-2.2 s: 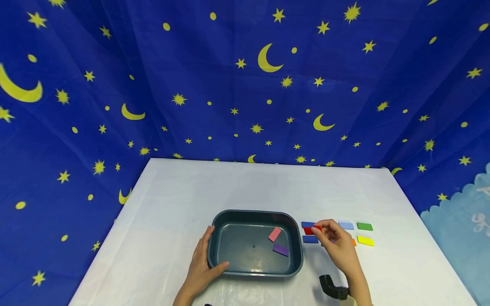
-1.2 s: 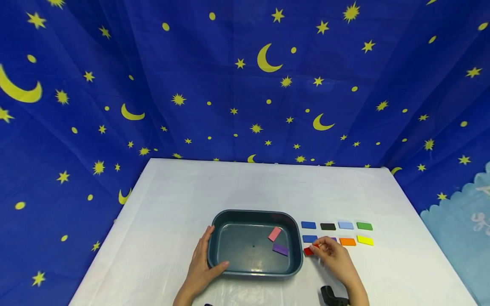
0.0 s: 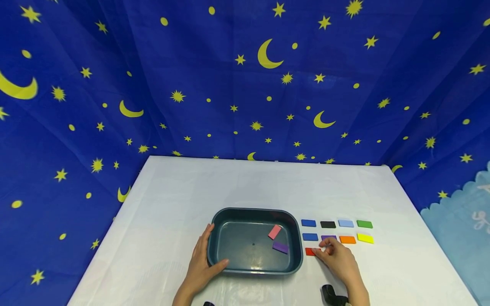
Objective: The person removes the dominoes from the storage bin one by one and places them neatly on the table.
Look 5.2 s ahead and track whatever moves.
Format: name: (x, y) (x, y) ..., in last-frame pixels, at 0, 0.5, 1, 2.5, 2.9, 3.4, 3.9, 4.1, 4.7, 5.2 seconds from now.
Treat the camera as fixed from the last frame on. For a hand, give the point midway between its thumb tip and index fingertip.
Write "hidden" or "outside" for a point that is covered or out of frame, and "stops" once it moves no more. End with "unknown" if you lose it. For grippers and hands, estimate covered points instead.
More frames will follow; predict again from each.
purple domino: (281, 247) (281, 247) (281, 247) hidden (261, 247) (256, 247) (261, 235) (273, 226) (310, 225) (332, 243)
right hand: (316, 249) (306, 225) (277, 228) unknown

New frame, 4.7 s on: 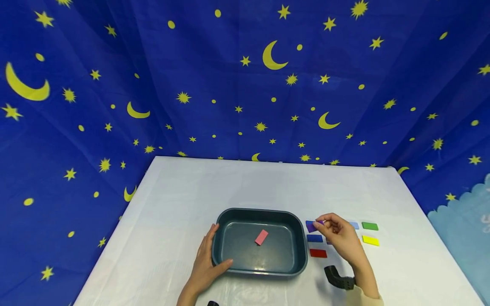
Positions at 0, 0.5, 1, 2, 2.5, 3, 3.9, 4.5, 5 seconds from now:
purple domino: (315, 226) (337, 245) (337, 252) stops
right hand: (314, 224) (336, 241) (338, 250) (343, 251) (331, 229) (272, 226) (262, 241) (262, 243) (259, 239)

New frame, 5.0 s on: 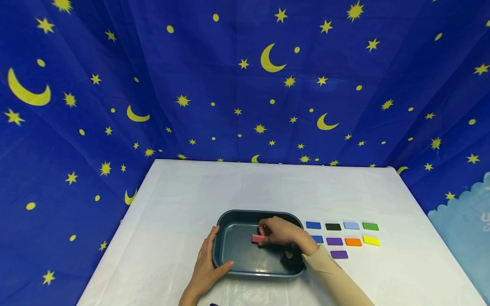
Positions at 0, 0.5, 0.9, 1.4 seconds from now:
pink domino: (259, 239) (274, 225) (316, 220) (348, 235)
right hand: (260, 241) (273, 225) (315, 218) (346, 230)

